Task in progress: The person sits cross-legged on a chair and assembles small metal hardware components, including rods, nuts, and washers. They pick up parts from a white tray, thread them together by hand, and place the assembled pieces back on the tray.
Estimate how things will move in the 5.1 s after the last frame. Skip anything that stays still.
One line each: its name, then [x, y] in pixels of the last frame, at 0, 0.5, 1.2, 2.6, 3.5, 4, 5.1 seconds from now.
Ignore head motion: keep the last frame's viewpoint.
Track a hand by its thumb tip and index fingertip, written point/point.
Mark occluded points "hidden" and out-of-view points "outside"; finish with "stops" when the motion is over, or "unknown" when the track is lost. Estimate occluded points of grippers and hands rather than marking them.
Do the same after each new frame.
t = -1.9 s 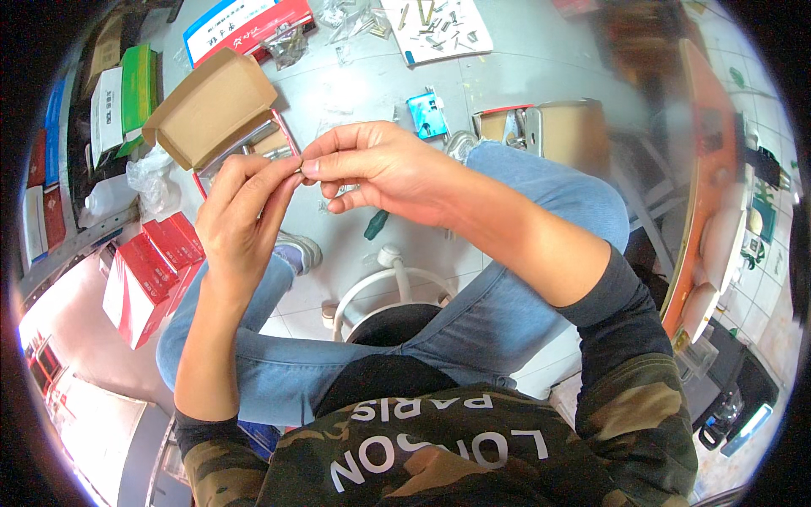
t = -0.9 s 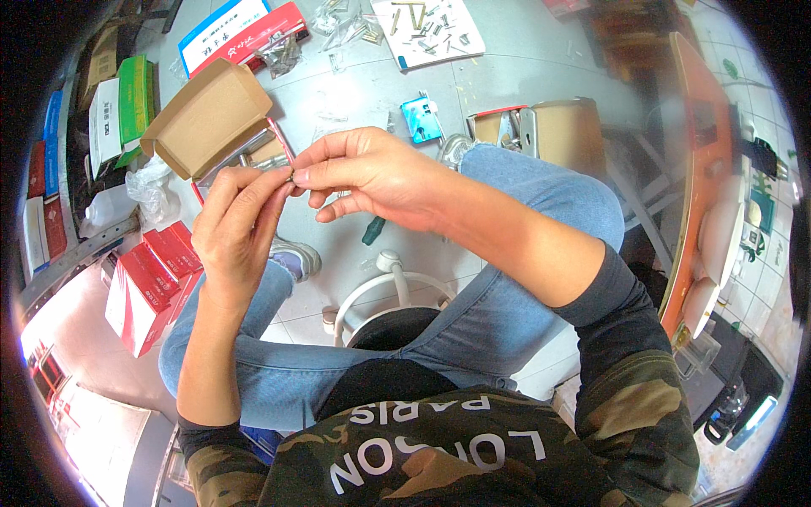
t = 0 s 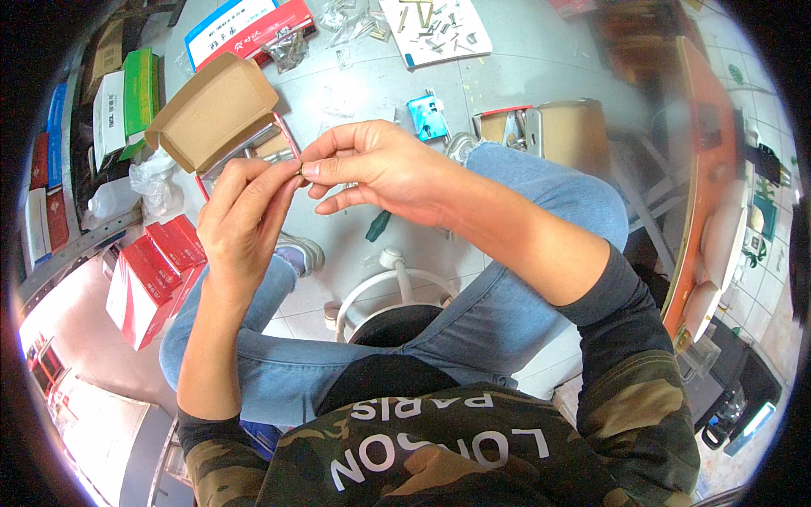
small metal threaded stud: [300, 172] [299, 172] [304, 138] [308, 97] hidden hidden hidden
left hand: [290, 180]/[292, 159] [290, 181]/[292, 160] [287, 143]/[291, 122] [299, 96]/[302, 95] [297, 142]/[295, 144] [308, 142]/[303, 147] [319, 143]/[316, 159]
right hand: [309, 160]/[298, 169] [308, 162]/[297, 172] [309, 119]/[299, 129] [495, 74]/[492, 75] [479, 81]/[479, 82] [487, 68]/[488, 69] [442, 49]/[444, 46]

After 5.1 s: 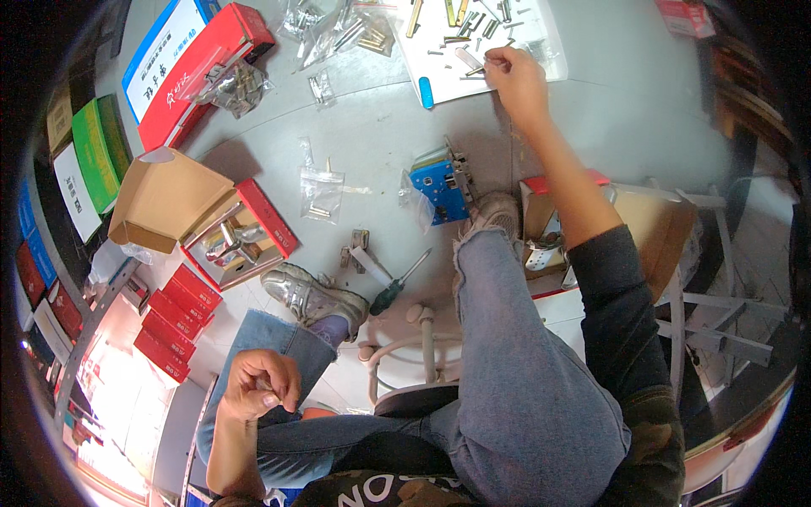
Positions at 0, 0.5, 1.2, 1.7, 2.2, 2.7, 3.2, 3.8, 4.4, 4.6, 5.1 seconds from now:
short square metal spindle: [468, 58] [468, 58] [468, 58] [468, 58] [468, 58] [455, 67] [487, 54] [455, 46] [477, 33] [480, 38] [492, 52]
right hand: [486, 63]/[489, 55] [464, 51]/[471, 46] [449, 64]/[443, 56] [456, 78]/[453, 72] [487, 60]/[486, 47] [472, 68]/[473, 61] [495, 63]/[499, 51] [459, 55]/[454, 53] [488, 41]/[475, 27] [494, 43]/[477, 29] [492, 60]/[466, 34]

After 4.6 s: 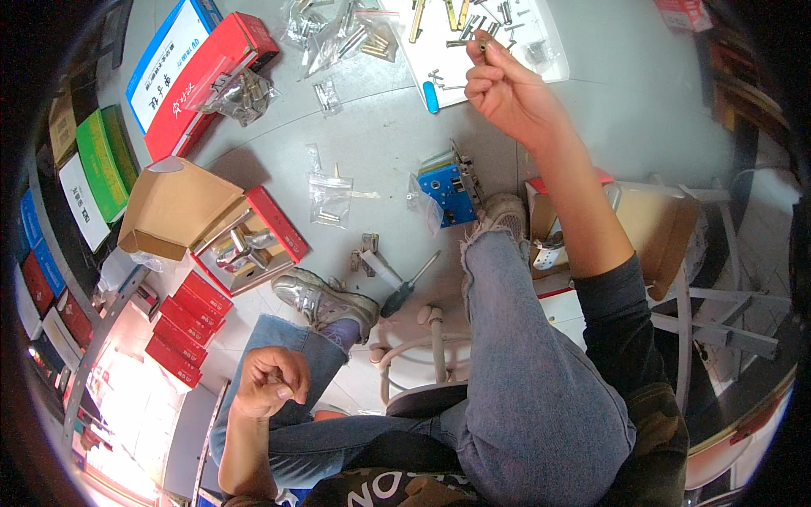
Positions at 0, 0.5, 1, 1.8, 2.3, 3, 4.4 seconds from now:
short square metal spindle: [483, 46] [492, 59] [489, 74] hidden hidden hidden [485, 60]
right hand: [496, 47]/[478, 34] [495, 66]/[468, 40] [494, 83]/[472, 64] [442, 49]/[441, 35] [446, 49]/[444, 25] [451, 47]/[449, 18] [522, 17]/outside

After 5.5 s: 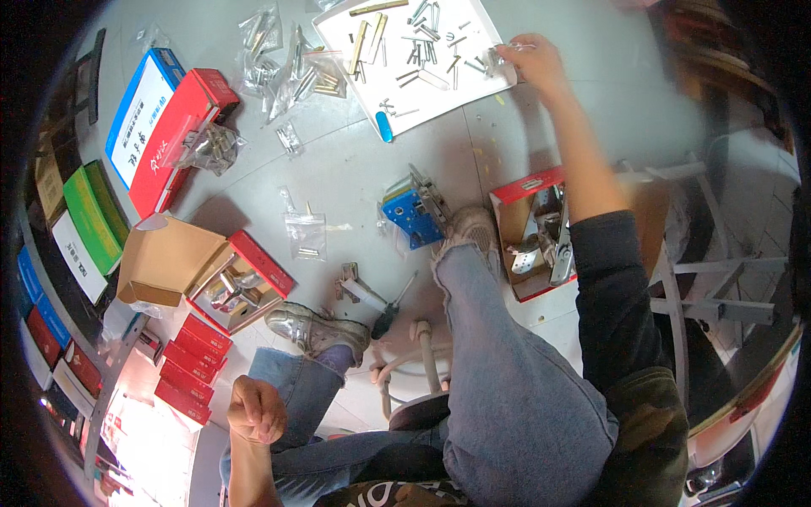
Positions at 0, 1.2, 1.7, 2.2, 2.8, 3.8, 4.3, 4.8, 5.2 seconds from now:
long silver threaded sleeve: hidden hidden hidden hidden [277, 470] [295, 482] outside [290, 503] outside
long silver threaded sleeve: hidden hidden hidden hidden [274, 476] [290, 477] [289, 504] [288, 499] outside
small clear bag of screws: [494, 60] [477, 112] [481, 76] [478, 77] hidden hidden hidden hidden hidden
small metal threaded stud: hidden hidden hidden hidden [260, 465] [268, 501] outside outside outside
left hand: [249, 416]/[251, 419] [252, 402]/[255, 399] [250, 387]/[257, 382] [246, 380]/[255, 370] [238, 477]/[249, 443] [228, 480]/[276, 485] outside outside outside
right hand: [499, 51]/[508, 44] [493, 103]/[486, 94] [487, 66]/[493, 63] [484, 49]/[488, 45] outside outside outside outside outside

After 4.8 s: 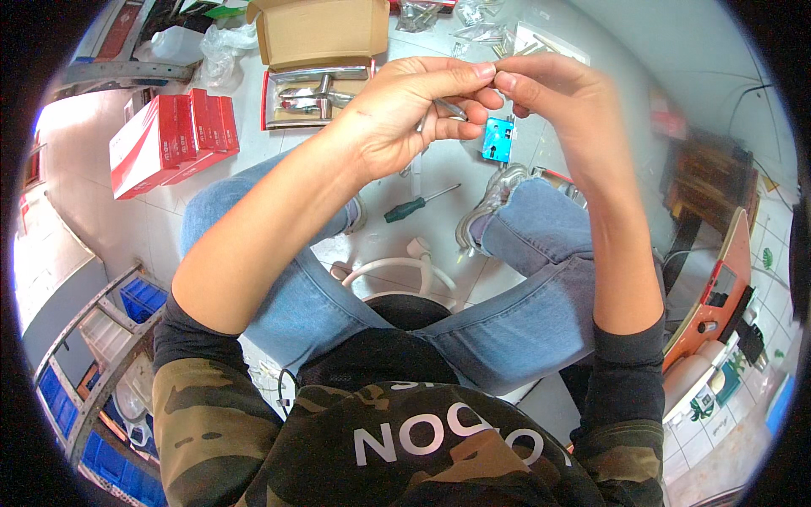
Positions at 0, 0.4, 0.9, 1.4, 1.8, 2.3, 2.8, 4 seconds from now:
long silver threaded sleeve: [451, 109] [448, 98] [443, 93] hidden hidden hidden hidden [475, 69]
long silver threaded sleeve: [422, 120] [423, 109] [418, 108] [418, 111] [414, 112] hidden hidden [420, 96]
left hand: [485, 65]/[495, 80] [482, 55]/[497, 70] [473, 53]/[486, 61] [475, 53]/[488, 57] [473, 51]/[486, 55] [477, 57]/[489, 61] [483, 59]/[500, 66] [462, 49]/[474, 5]
right hand: [505, 77]/[498, 67] [517, 67]/[500, 54] [520, 63]/[502, 50] [519, 73]/[518, 56] [510, 76]/[514, 60] [509, 79]/[510, 61] [512, 76]/[508, 57] [506, 77]/[497, 62]

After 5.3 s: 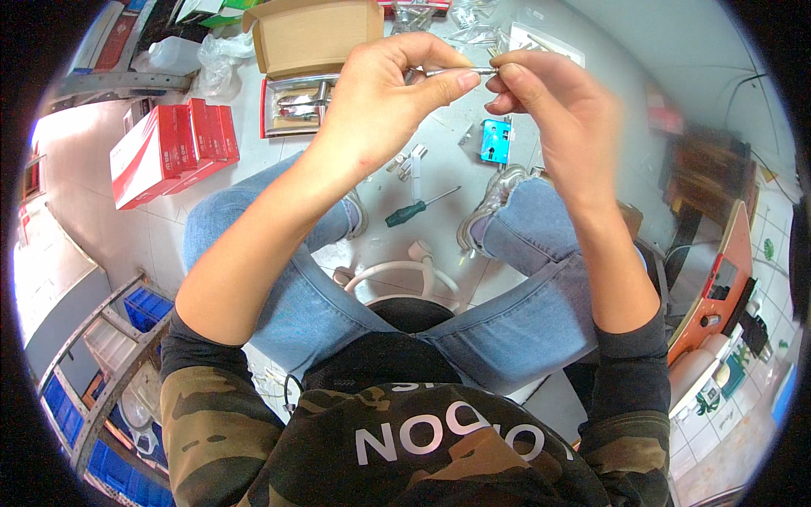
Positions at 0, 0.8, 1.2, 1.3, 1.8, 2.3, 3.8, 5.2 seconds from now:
long silver threaded sleeve: [459, 71] [480, 64] [481, 64] [485, 61] [492, 64] [489, 65] [437, 72] [382, 37]
small metal threaded stud: [493, 71] [513, 62] [515, 62] [517, 60] [520, 60] [517, 61] [465, 89] [400, 68]
left hand: [473, 76]/[463, 81] [473, 64]/[452, 57] [471, 64]/[459, 68] [474, 63]/[457, 74] [468, 47]/[465, 63] [481, 72]/[464, 78] [432, 74]/[435, 59] [381, 25]/[400, 34]
right hand: [511, 69]/[497, 63] [526, 56]/[510, 54] [529, 54]/[512, 53] [531, 53]/[514, 52] [534, 51]/[517, 50] [532, 52]/[512, 51] [487, 66]/[447, 103] [456, 85]/[446, 100]

